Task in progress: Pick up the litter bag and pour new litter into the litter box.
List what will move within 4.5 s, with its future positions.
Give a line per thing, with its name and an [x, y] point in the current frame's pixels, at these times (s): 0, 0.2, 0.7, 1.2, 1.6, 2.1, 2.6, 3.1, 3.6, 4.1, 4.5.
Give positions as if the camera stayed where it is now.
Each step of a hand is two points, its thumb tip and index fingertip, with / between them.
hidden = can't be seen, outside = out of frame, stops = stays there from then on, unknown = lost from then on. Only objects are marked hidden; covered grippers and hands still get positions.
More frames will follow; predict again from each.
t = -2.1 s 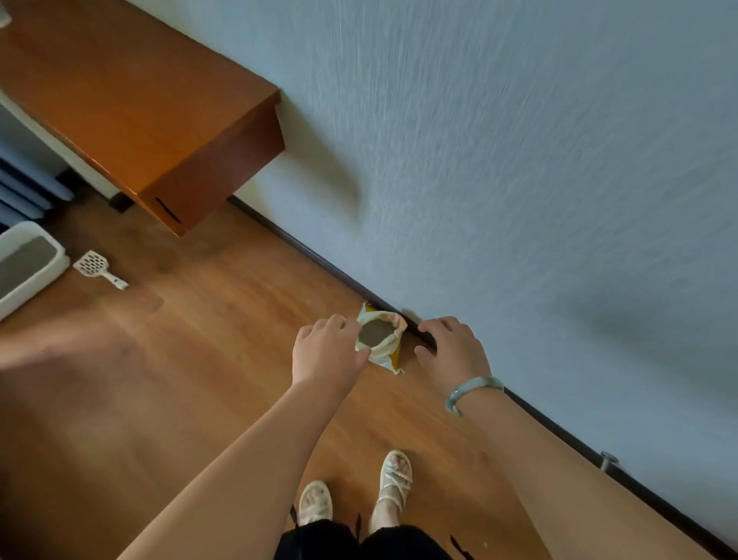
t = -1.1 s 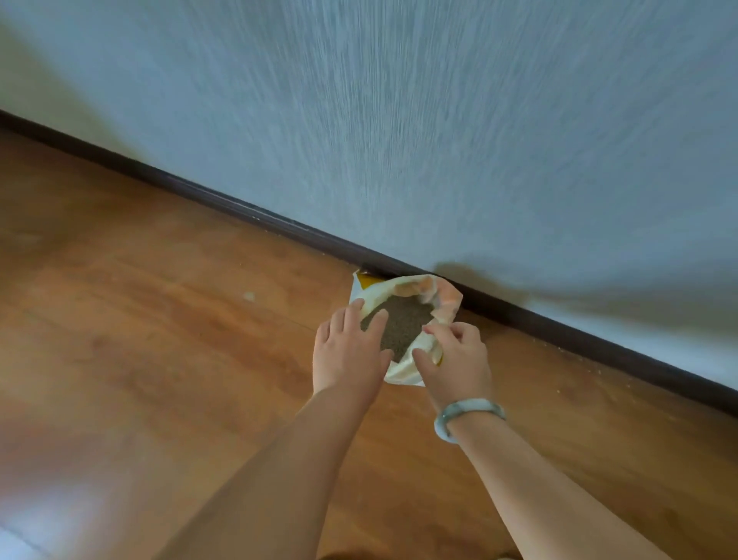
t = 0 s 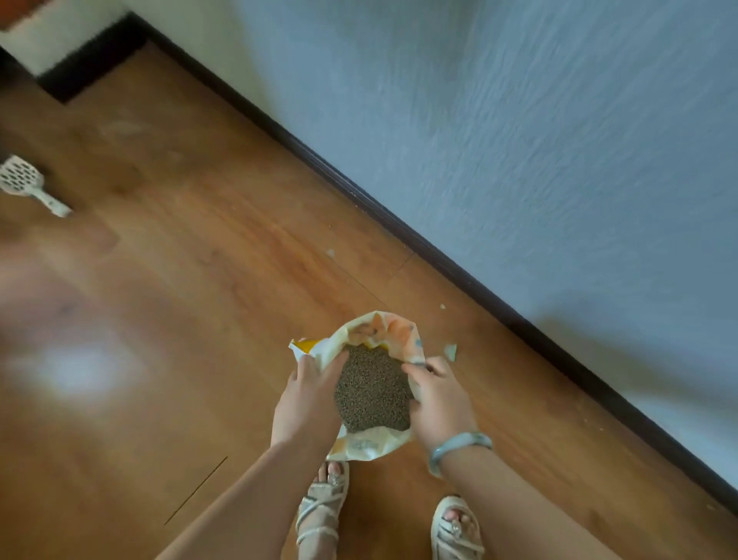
open cat litter bag: [372, 387] [315, 420] outside outside outside outside outside outside outside outside outside
left hand: [314, 397]/[341, 342] [243, 449]/[270, 376] outside outside outside outside outside outside outside outside outside
right hand: [423, 394]/[400, 356] [372, 420]/[344, 380] [6, 555]/outside outside outside outside outside outside outside outside outside

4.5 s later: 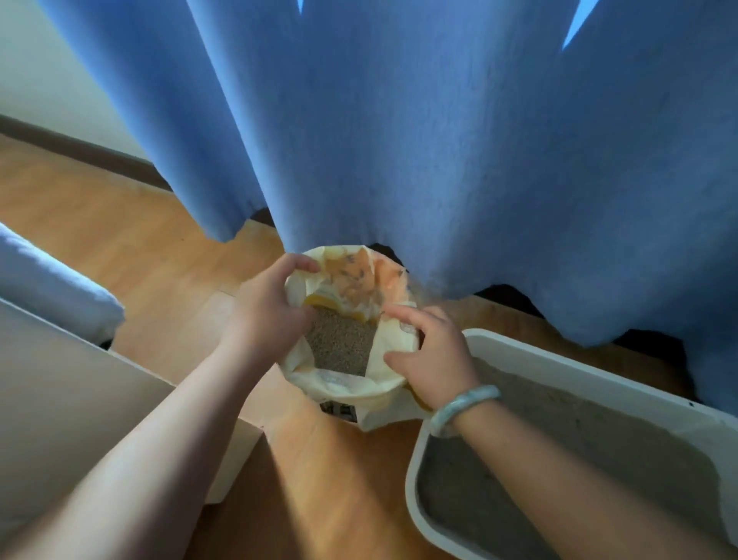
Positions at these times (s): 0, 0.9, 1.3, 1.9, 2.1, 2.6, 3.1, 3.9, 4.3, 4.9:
open cat litter bag: [351, 335] [401, 357] [419, 370] [368, 365] [353, 365] [343, 366] [360, 379] [417, 371] [464, 384] [504, 401]
left hand: [307, 314]/[319, 272] [385, 325]/[401, 279] [409, 348]/[430, 304] [351, 341]/[343, 300] [319, 345]/[340, 310] [297, 325]/[297, 325] [314, 314]/[312, 323] [357, 272]/[329, 240] [428, 294]/[397, 247] [496, 327]/[457, 255]
right hand: [389, 348]/[379, 299] [437, 386]/[442, 331] [452, 407]/[453, 358] [368, 318]/[370, 295] [324, 317]/[341, 270] [321, 343]/[337, 302] [335, 360]/[342, 310] [413, 353]/[423, 269] [515, 368]/[535, 296] [579, 399]/[601, 333]

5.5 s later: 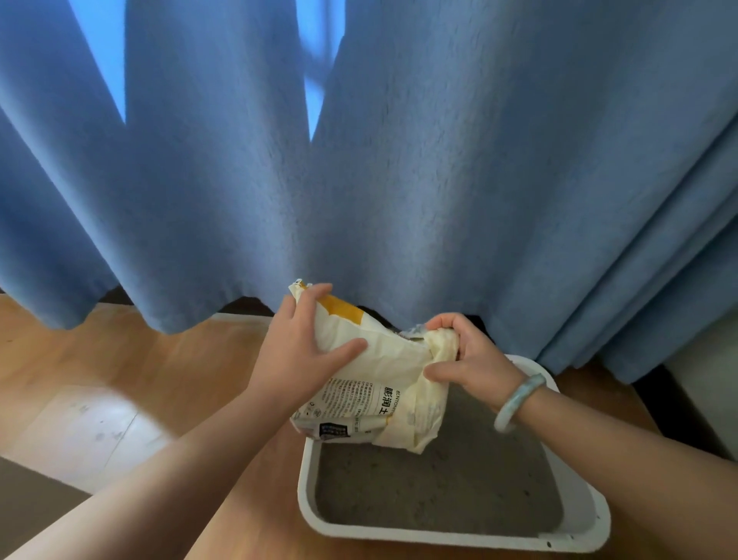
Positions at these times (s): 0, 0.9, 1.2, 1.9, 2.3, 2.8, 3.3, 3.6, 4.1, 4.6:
open cat litter bag: [369, 379] [379, 382] [367, 378] [320, 373] [286, 371] [293, 374] [292, 370] [288, 372] [250, 376] [238, 385]
left hand: [366, 336]/[332, 280] [375, 343]/[344, 284] [357, 338]/[324, 282] [283, 335]/[248, 291] [253, 320]/[254, 301] [296, 314]/[266, 308] [264, 314]/[247, 310] [254, 314]/[238, 314] [195, 328]/[184, 332] [186, 359]/[174, 341]
right hand: [421, 377]/[421, 333] [426, 383]/[425, 340] [414, 376]/[411, 330] [338, 352]/[333, 303] [275, 335]/[281, 290] [266, 313]/[255, 295] [334, 359]/[331, 346] [323, 384]/[314, 341] [282, 375]/[272, 331] [262, 368]/[253, 334]

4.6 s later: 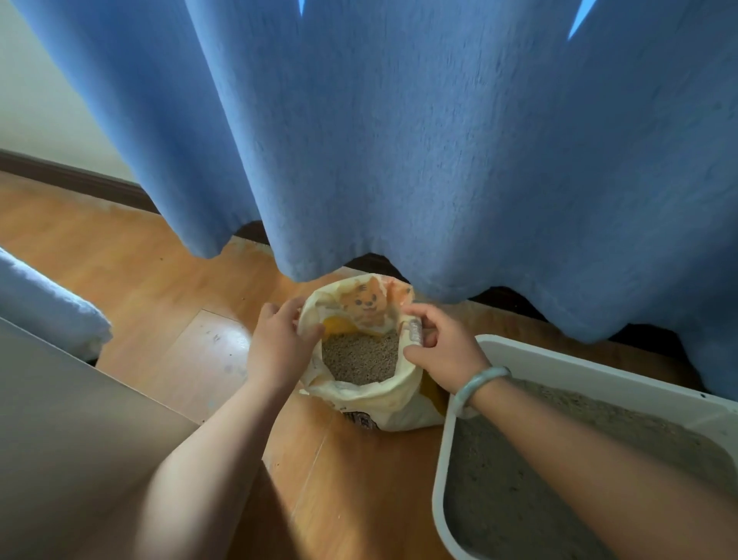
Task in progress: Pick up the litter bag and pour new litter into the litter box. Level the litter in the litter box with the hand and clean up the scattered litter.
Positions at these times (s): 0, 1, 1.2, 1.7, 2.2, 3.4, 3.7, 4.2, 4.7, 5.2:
open cat litter bag: [363, 353] [352, 340] stops
left hand: [322, 319]/[310, 296] [469, 334]/[460, 305] [545, 409]/[550, 384] [516, 449]/[503, 402] [483, 425]/[448, 387] [586, 493]/[580, 469] [636, 539]/[613, 510] outside outside outside
right hand: [406, 349]/[398, 307] [540, 383]/[537, 347] [624, 430]/[613, 393] [677, 533]/[654, 493] outside/[735, 510] outside outside outside outside outside

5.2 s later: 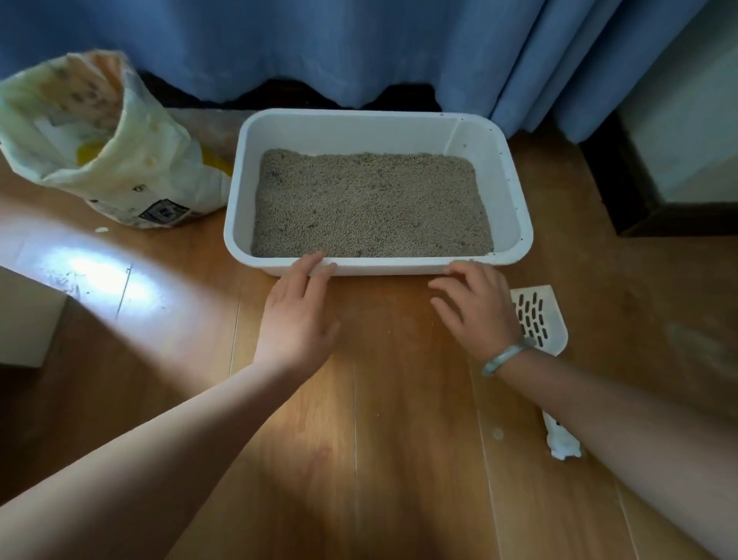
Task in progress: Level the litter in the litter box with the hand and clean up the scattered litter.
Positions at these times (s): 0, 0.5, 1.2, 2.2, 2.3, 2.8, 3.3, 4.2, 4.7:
left hand: [327, 320]/[327, 266] [333, 328]/[334, 315] [334, 322]/[378, 335] [289, 321]/[338, 348] [289, 320]/[338, 348] [286, 319]/[335, 349] [312, 326]/[361, 363] [279, 317]/[329, 341] [283, 316]/[334, 339]
right hand: [436, 297]/[435, 283] [388, 336]/[393, 329] [342, 358]/[347, 352] [373, 413]/[381, 416] [373, 416]/[381, 416] [376, 415]/[381, 414] [353, 364]/[361, 373] [362, 330]/[367, 329] [368, 330]/[372, 328]

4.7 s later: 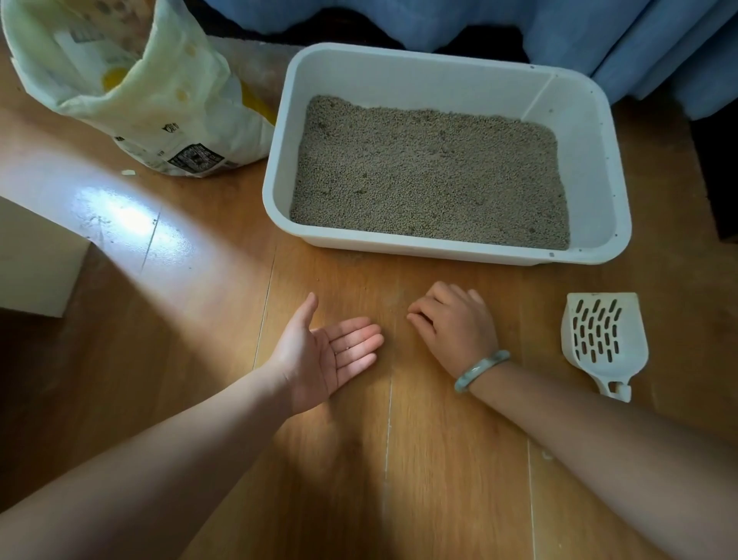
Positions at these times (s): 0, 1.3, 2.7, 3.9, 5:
left hand: [321, 293]/[374, 324] [255, 283]/[317, 308] [300, 299]/[354, 334] [318, 296]/[371, 330] [303, 289]/[358, 319]
right hand: [412, 318]/[416, 317] [322, 285]/[323, 281] [433, 310]/[435, 304] [380, 316]/[385, 324] [367, 296]/[369, 289]

